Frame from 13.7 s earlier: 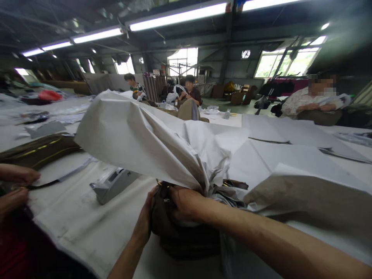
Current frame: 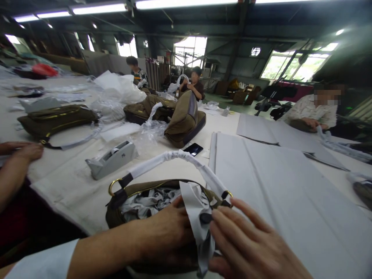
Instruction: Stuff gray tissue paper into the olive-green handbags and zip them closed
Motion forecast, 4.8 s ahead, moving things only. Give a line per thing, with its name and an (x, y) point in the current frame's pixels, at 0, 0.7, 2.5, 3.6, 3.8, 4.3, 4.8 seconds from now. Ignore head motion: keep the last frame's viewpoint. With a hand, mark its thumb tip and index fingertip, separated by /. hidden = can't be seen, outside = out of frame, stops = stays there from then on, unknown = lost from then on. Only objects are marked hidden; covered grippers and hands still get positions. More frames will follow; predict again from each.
olive-green handbag with wrapped handle: (160, 232) (170, 222) (170, 226) (146, 216) (161, 216) (177, 220) (172, 219)
gray tissue paper: (171, 208) (177, 199) (172, 203) (154, 205) (170, 201) (176, 197) (179, 199)
right hand: (216, 237)/(212, 218) (205, 260)/(196, 218) (196, 243)/(201, 240) (145, 186)/(146, 185) (147, 181)/(150, 174) (170, 253)/(175, 213) (206, 235)/(205, 228)

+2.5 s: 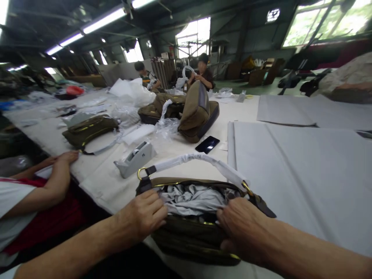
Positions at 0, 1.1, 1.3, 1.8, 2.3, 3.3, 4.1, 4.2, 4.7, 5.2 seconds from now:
olive-green handbag with wrapped handle: (195, 223) (171, 212) (185, 213) (201, 217) (197, 215) (192, 220) (198, 226) (198, 228) stops
gray tissue paper: (195, 200) (177, 202) (193, 198) (198, 193) (201, 196) (180, 212) (176, 206) (176, 207) (182, 207) (182, 210)
left hand: (161, 215)/(162, 218) (154, 202)/(157, 177) (158, 191)/(153, 177) (185, 218)/(184, 221) (188, 219)/(192, 212) (241, 239)/(249, 204) (241, 215)/(239, 209) (244, 213)/(244, 212) (251, 227)/(258, 220) (255, 217)/(252, 226)
right hand: (224, 241)/(230, 239) (167, 183)/(167, 182) (168, 179)/(170, 172) (198, 248)/(199, 210) (235, 233)/(233, 227) (252, 227)/(250, 198) (280, 204)/(266, 201) (281, 204)/(266, 201) (277, 202)/(264, 199) (248, 220)/(253, 212)

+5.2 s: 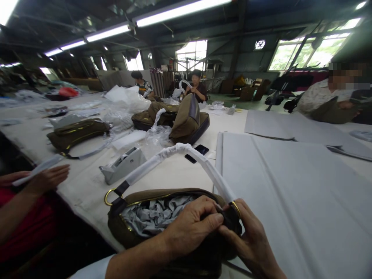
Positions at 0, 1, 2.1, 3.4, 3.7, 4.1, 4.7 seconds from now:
olive-green handbag with wrapped handle: (173, 232) (170, 236) (165, 242) (177, 227) (177, 226) (177, 222) (175, 219)
gray tissue paper: (158, 214) (152, 214) (148, 220) (147, 206) (147, 201) (152, 199) (153, 201)
left hand: (223, 219)/(221, 228) (205, 216)/(204, 222) (186, 234)/(186, 230) (189, 217)/(191, 215) (189, 213)/(187, 214) (194, 224)/(193, 218) (203, 226)/(205, 212)
right hand: (218, 223)/(224, 215) (215, 223)/(221, 211) (211, 223)/(212, 221) (195, 215)/(195, 217) (207, 212)/(204, 214) (220, 211)/(210, 215) (221, 212)/(212, 216)

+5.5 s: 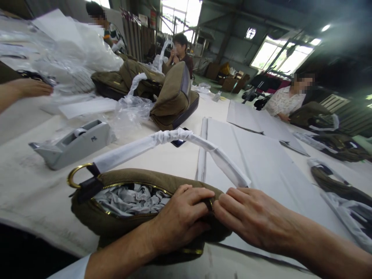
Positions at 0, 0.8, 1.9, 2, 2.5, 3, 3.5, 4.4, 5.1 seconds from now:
olive-green handbag with wrapped handle: (154, 217) (158, 212) (164, 212) (165, 211) (155, 219) (160, 211) (162, 209) (163, 206) (159, 207)
gray tissue paper: (134, 199) (140, 191) (139, 190) (135, 190) (110, 208) (108, 191) (118, 183) stops
left hand: (211, 224)/(213, 215) (209, 205)/(210, 206) (194, 198)/(194, 200) (185, 198)/(186, 198) (172, 197)/(171, 203) (156, 207)/(160, 197) (164, 198)/(168, 193) (171, 192)/(172, 190) (178, 185)/(175, 193)
right hand: (222, 215)/(220, 215) (221, 207)/(223, 209) (222, 207)/(226, 203) (224, 206)/(227, 204) (172, 203)/(170, 194) (178, 193)/(170, 196) (175, 182)/(178, 192) (183, 190)/(182, 194) (181, 189)/(181, 193)

